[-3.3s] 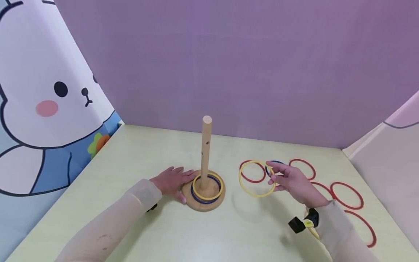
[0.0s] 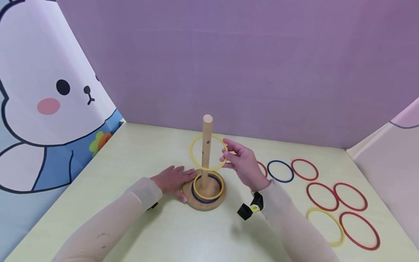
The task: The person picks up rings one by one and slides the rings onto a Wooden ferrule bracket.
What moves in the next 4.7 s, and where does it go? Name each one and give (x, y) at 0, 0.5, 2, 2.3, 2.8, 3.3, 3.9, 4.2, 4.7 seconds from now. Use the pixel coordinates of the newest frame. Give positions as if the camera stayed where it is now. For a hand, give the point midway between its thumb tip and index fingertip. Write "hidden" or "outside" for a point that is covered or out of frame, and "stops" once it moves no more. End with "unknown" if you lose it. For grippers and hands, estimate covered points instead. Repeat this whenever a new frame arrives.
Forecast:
yellow plastic ring: (209, 153) (209, 159) (209, 174) (210, 175) (210, 181) (209, 184) stops
right hand: (222, 146) (222, 153) (219, 167) (221, 169) (220, 173) (218, 176) (217, 177) (219, 179) (229, 176)

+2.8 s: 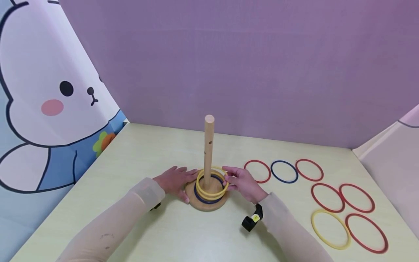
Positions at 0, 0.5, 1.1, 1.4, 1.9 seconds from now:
right hand: (223, 173) (221, 176) (220, 177) (222, 180) (232, 176)

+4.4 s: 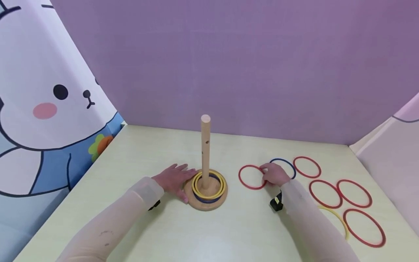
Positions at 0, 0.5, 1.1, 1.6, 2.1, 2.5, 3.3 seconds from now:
red plastic ring: (252, 177) (254, 182) (250, 183) (247, 169) (242, 140) (241, 119) (210, 116)
right hand: (260, 176) (260, 178) (257, 175) (258, 162) (256, 136) (257, 117) (228, 112)

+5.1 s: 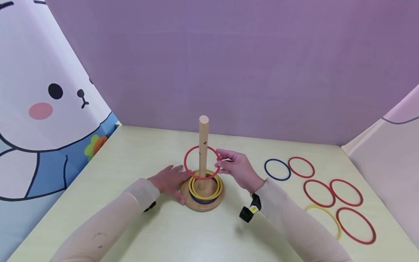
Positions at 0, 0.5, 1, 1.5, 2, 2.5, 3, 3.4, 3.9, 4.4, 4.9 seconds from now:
red plastic ring: (202, 162) (201, 173) (204, 183) (207, 183) (209, 183) stops
right hand: (215, 157) (213, 167) (214, 176) (217, 176) (220, 178) (223, 180) (252, 186) (278, 193) (303, 202) (320, 206) (319, 208)

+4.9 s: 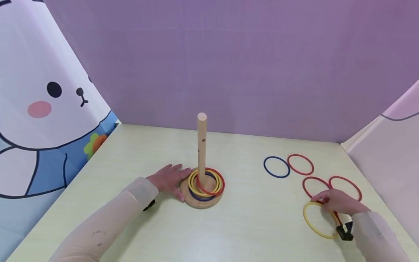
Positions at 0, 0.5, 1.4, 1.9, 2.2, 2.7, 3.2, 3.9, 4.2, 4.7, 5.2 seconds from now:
yellow plastic ring: (321, 220) (314, 222) (294, 215) (278, 213) (269, 201) (259, 190) (254, 174) (251, 160) (247, 153) (237, 131) (224, 117)
right hand: (318, 206) (312, 207) (298, 205) (282, 200) (278, 192) (269, 183) (265, 169) (262, 156) (259, 149) (252, 128) (241, 115)

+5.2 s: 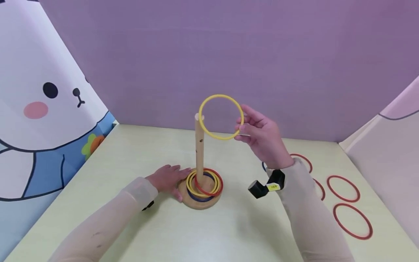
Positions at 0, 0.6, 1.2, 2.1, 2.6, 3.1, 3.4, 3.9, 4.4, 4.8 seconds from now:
yellow plastic ring: (221, 117) (210, 122) (200, 124) (200, 138) (201, 146) (201, 155) (201, 161) (200, 171) (202, 177) (202, 180)
right hand: (239, 116) (228, 119) (218, 120) (216, 133) (215, 140) (214, 149) (213, 156) (212, 166) (213, 172) (213, 175)

